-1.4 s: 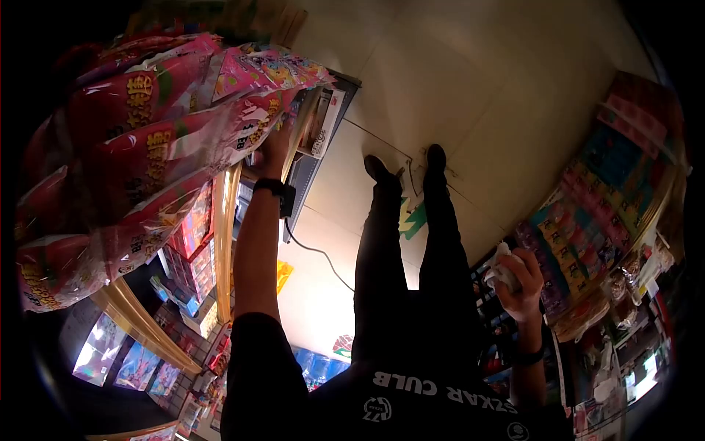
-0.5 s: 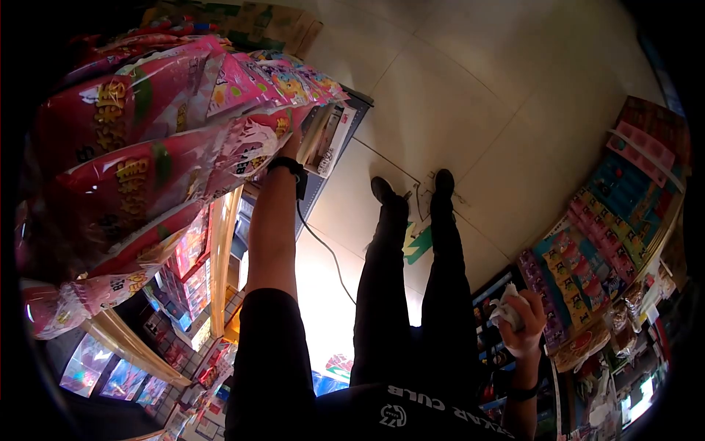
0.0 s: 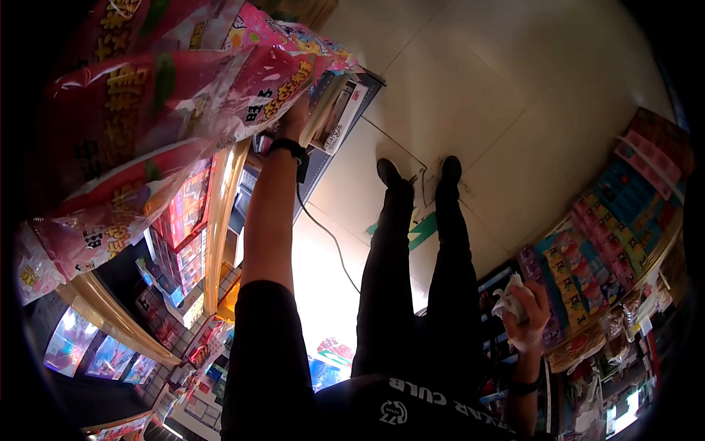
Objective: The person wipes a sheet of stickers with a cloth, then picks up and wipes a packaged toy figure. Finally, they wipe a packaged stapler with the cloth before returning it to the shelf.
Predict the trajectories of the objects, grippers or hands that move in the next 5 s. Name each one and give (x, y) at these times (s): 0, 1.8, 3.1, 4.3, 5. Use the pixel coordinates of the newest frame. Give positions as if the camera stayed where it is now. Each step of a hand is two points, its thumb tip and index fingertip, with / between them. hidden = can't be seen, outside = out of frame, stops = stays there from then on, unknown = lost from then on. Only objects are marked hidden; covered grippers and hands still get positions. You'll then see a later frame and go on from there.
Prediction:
cartoon sticker sheet in clear plastic sleeve: hidden (281, 127) outside (197, 429) outside
crumpled white cloth: (510, 301) (499, 316) outside outside outside
left hand: (314, 94)/(297, 79) (255, 145)/(253, 144) outside (231, 438)/(210, 435) (221, 409)/(229, 405)
right hand: (516, 307)/(516, 292) (499, 320)/(502, 306) outside outside outside

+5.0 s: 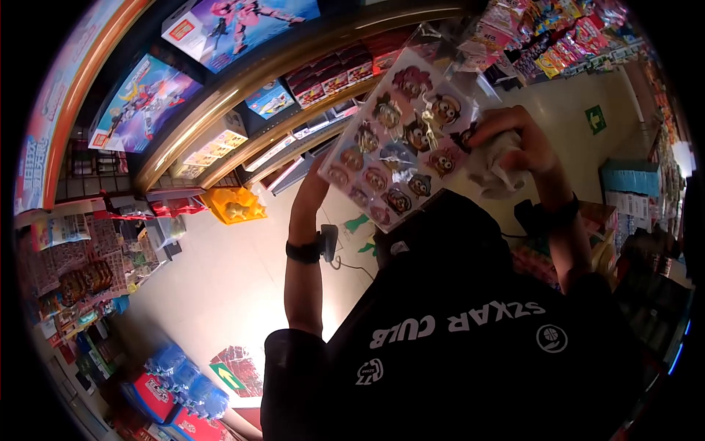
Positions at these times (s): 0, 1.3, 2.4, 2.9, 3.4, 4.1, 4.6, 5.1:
cartoon sticker sheet in clear plastic sleeve: (399, 140) (526, 122) (434, 112) (428, 139) (442, 103) (511, 102) (502, 113) (437, 145)
crumpled white cloth: (496, 163) (587, 148) (440, 134) (411, 84) (452, 103) (532, 68) (538, 140) (450, 171)
left hand: (336, 154)/(357, 152) (531, 126)/(542, 148) (402, 119)/(422, 101) (389, 106)/(421, 100) (393, 84)/(435, 78) (472, 72)/(488, 67) (456, 94)/(478, 79) (381, 133)/(412, 115)
right hand: (507, 166)/(474, 144) (587, 143)/(579, 132) (438, 155)/(434, 135) (423, 100)/(412, 69) (463, 124)/(453, 100) (537, 88)/(535, 75) (546, 168)/(543, 168) (473, 184)/(459, 176)

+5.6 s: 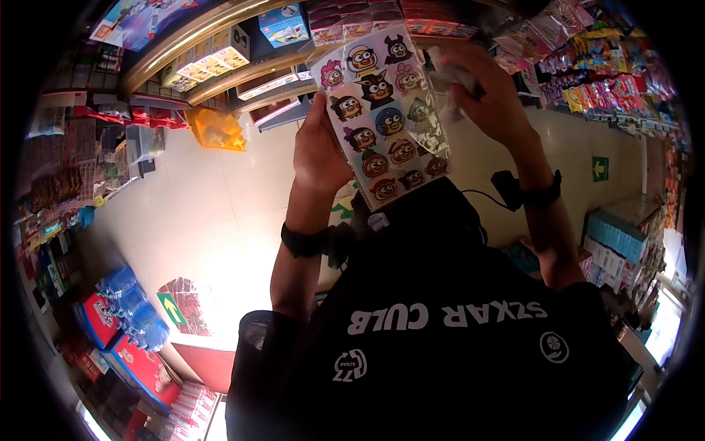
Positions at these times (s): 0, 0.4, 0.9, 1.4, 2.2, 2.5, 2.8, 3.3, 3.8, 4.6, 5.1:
cartoon sticker sheet in clear plastic sleeve: (386, 119) (361, 128) (385, 123) (443, 100) (495, 104) (465, 112) (422, 126) (395, 125) (459, 95) (532, 86) (480, 102)
crumpled white cloth: (452, 79) (438, 111) (455, 109) (524, 77) (522, 95) (490, 83) (437, 79) (383, 91) (513, 99) (575, 127) (539, 144)
left hand: (319, 98)/(355, 80) (295, 109)/(326, 90) (328, 121)/(353, 93) (396, 82)/(429, 68) (458, 84)/(481, 71) (429, 105)/(449, 83) (404, 125)/(424, 102) (368, 118)/(393, 94) (417, 83)/(442, 63) (480, 86)/(479, 73) (428, 105)/(415, 95)
right hand: (457, 84)/(445, 58) (438, 110)/(427, 82) (450, 111)/(443, 83) (519, 84)/(521, 60) (524, 101)/(518, 90) (494, 85)/(481, 64) (434, 75)/(419, 50) (406, 96)/(379, 82) (510, 88)/(493, 59) (560, 95)/(563, 102) (519, 108)/(522, 118)

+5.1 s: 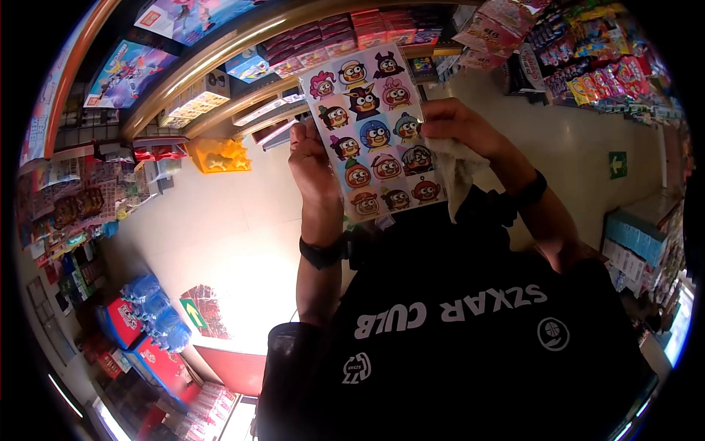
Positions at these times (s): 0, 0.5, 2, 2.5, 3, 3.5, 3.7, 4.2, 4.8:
cartoon sticker sheet in clear plastic sleeve: (373, 132) (303, 154) (370, 103) (299, 137) (280, 160) (337, 134) (387, 117) (481, 111) (521, 131)
crumpled white cloth: (456, 165) (377, 193) (457, 132) (375, 175) (300, 203) (350, 162) (427, 136) (507, 159) (545, 90)
left hand: (323, 148)/(308, 141) (261, 168)/(250, 153) (316, 124)/(316, 89) (262, 155)/(256, 142) (263, 164)/(313, 135) (267, 144)/(321, 101) (313, 123)/(360, 90) (424, 115)/(475, 84) (497, 117)/(526, 116)
right hand: (422, 128)/(432, 137) (345, 152)/(360, 160) (418, 97)/(417, 106) (342, 140)/(346, 144) (286, 205)/(285, 190) (350, 184)/(332, 154) (417, 198)/(400, 183) (503, 189)/(508, 180) (541, 107)/(548, 96)

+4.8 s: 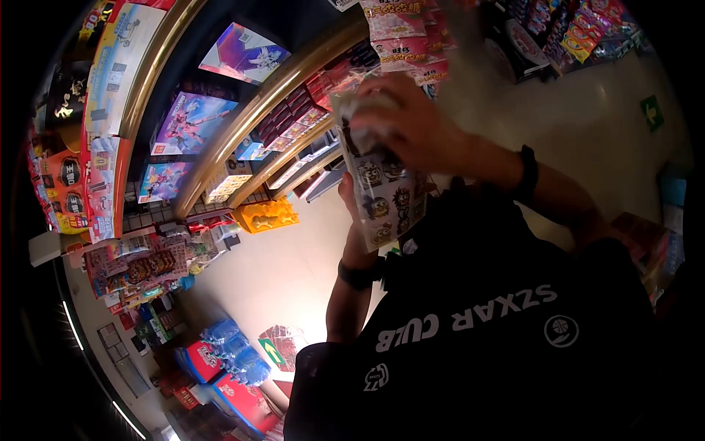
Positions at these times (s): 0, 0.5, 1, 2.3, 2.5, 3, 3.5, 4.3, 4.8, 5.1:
cartoon sticker sheet in clear plastic sleeve: (382, 163) (379, 161) (389, 163) (361, 138) (371, 147) (392, 138) (413, 155) (349, 173) (307, 218) (302, 231)
crumpled white cloth: (366, 119) (409, 91) (374, 63) (377, 193) (391, 131) (421, 146) (473, 150) (391, 153) (319, 227) (285, 251)
left hand: (333, 172)/(395, 141) (322, 160)/(375, 127) (325, 161)/(384, 130) (302, 160)/(358, 111) (315, 170)/(349, 127) (381, 155)/(378, 119) (370, 156)/(379, 139) (306, 178)/(325, 160) (278, 219)/(294, 205) (283, 235)/(290, 219)
right hand: (380, 133)/(360, 128) (415, 110)/(398, 100) (385, 83)/(363, 79) (400, 215)/(385, 211) (405, 159)/(388, 152) (424, 153)/(407, 143) (451, 134)/(433, 115) (399, 141)/(374, 130) (320, 217)/(299, 210) (294, 248)/(272, 247)

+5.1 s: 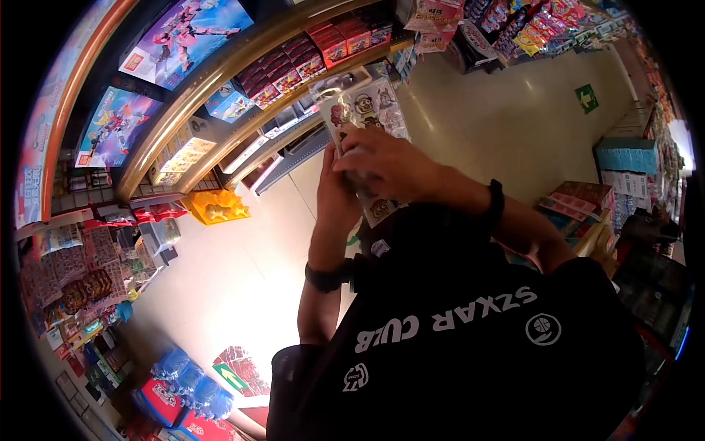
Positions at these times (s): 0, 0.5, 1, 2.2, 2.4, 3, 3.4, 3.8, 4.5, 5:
cartoon sticker sheet in clear plastic sleeve: (372, 146) (340, 177) (333, 170) (416, 51) (421, 51) (403, 51) (326, 80) (297, 105) (342, 95) (437, 71)
crumpled white cloth: (358, 168) (322, 170) (385, 100) (453, 49) (460, 64) (423, 82) (382, 22) (345, 77) (427, 84) (519, 94)
left hand: (341, 153)/(349, 134) (301, 182)/(316, 157) (274, 178)/(308, 151) (375, 56)/(396, 40) (374, 58)/(398, 37) (352, 57)/(382, 39) (269, 95)/(300, 68) (249, 115)/(280, 93) (290, 99)/(316, 83) (396, 61)/(416, 53)
right hand: (368, 165)/(342, 159) (337, 170)/(308, 163) (387, 106)/(375, 90) (454, 63)/(452, 49) (467, 78)/(462, 66) (444, 101)/(434, 91) (385, 24)/(373, 15) (341, 63)/(325, 56) (421, 67)/(410, 56) (518, 79)/(514, 70)

